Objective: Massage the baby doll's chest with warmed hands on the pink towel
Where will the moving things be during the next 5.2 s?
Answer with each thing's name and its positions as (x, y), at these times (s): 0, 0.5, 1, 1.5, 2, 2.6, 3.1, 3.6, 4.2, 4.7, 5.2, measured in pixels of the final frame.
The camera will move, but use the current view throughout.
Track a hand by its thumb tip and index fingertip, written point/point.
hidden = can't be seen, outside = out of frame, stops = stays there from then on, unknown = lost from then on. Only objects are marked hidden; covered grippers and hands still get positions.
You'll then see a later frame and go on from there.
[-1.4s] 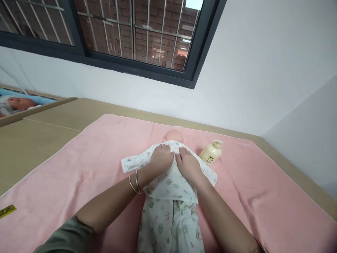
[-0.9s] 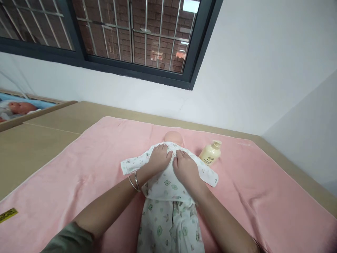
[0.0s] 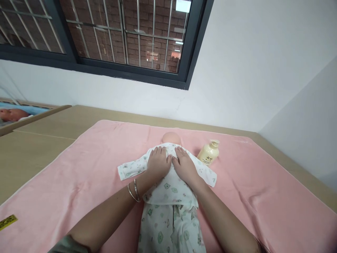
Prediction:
left hand: (168, 154)/(166, 149) (169, 159)/(169, 153) (169, 153)/(165, 149) (172, 157)/(170, 151) (168, 153)/(167, 147) (167, 153)/(167, 148) (164, 152)/(167, 148) (164, 152)/(167, 148) (191, 145)/(196, 142) (199, 133)/(205, 137) (181, 144)/(187, 147)
right hand: (174, 156)/(175, 148) (174, 154)/(177, 145) (173, 158)/(176, 150) (175, 154)/(176, 146) (174, 156)/(175, 147) (175, 156)/(179, 141) (175, 155)/(173, 145) (175, 155)/(174, 143) (210, 142)/(206, 135) (228, 141)/(221, 133) (216, 145)/(207, 140)

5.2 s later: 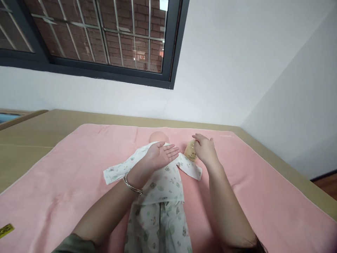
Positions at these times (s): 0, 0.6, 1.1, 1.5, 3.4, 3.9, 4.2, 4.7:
left hand: (166, 143)/(173, 144) (145, 130)/(161, 129) (161, 146)/(171, 136) (132, 145)/(141, 134) (151, 153)/(153, 144) (150, 153)/(155, 148) stops
right hand: (198, 141)/(191, 136) (146, 150)/(150, 131) (155, 162)/(156, 129) (129, 218)/(141, 148) (152, 175)/(147, 151) (152, 159)/(150, 151) (159, 154)/(164, 145) (160, 151)/(163, 144)

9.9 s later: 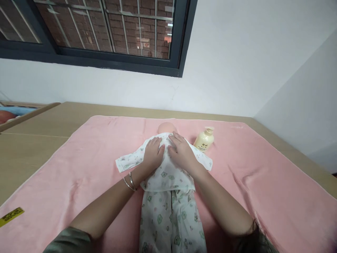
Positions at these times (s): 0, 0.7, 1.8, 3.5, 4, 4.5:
baby doll in white patterned pajamas: (168, 180) (168, 179) (171, 180) (159, 181) stops
left hand: (163, 144)/(163, 138) (159, 143)/(161, 137) (166, 141)/(167, 135) (162, 136)/(178, 133) (149, 132)/(170, 127) (177, 148)/(177, 133)
right hand: (170, 144)/(168, 135) (167, 146)/(162, 139) (178, 141)/(174, 130) (160, 170)/(161, 137) (146, 204)/(142, 168) (174, 149)/(166, 132)

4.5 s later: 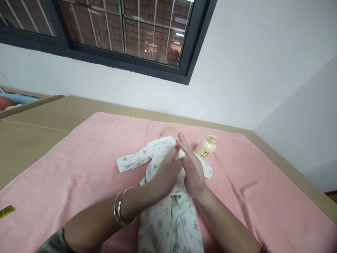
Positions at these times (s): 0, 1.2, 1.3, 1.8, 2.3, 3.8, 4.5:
baby doll in white patterned pajamas: (173, 188) (169, 184) stops
left hand: (184, 154)/(184, 139) (168, 151)/(168, 144) (168, 151)/(167, 143) (169, 154)/(169, 146) (170, 154)/(168, 145) (168, 150)/(167, 143) (166, 146)/(165, 140)
right hand: (184, 155)/(176, 137) (174, 147)/(177, 140) (174, 148)/(176, 143) (173, 147)/(176, 140) (175, 147)/(176, 142) (174, 150)/(175, 144) (172, 151)/(174, 142)

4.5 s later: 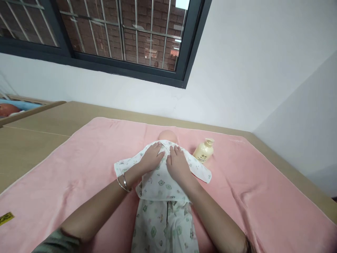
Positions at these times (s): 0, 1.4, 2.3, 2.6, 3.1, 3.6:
left hand: (163, 150)/(162, 144) (159, 146)/(162, 145) (159, 145)/(161, 144) (160, 147)/(161, 145) (161, 144)/(163, 140) (189, 128)/(198, 134)
right hand: (169, 155)/(171, 146) (172, 150)/(176, 137) (164, 156)/(165, 146) (163, 158)/(163, 148) (196, 142)/(197, 129) (212, 142)/(211, 132)

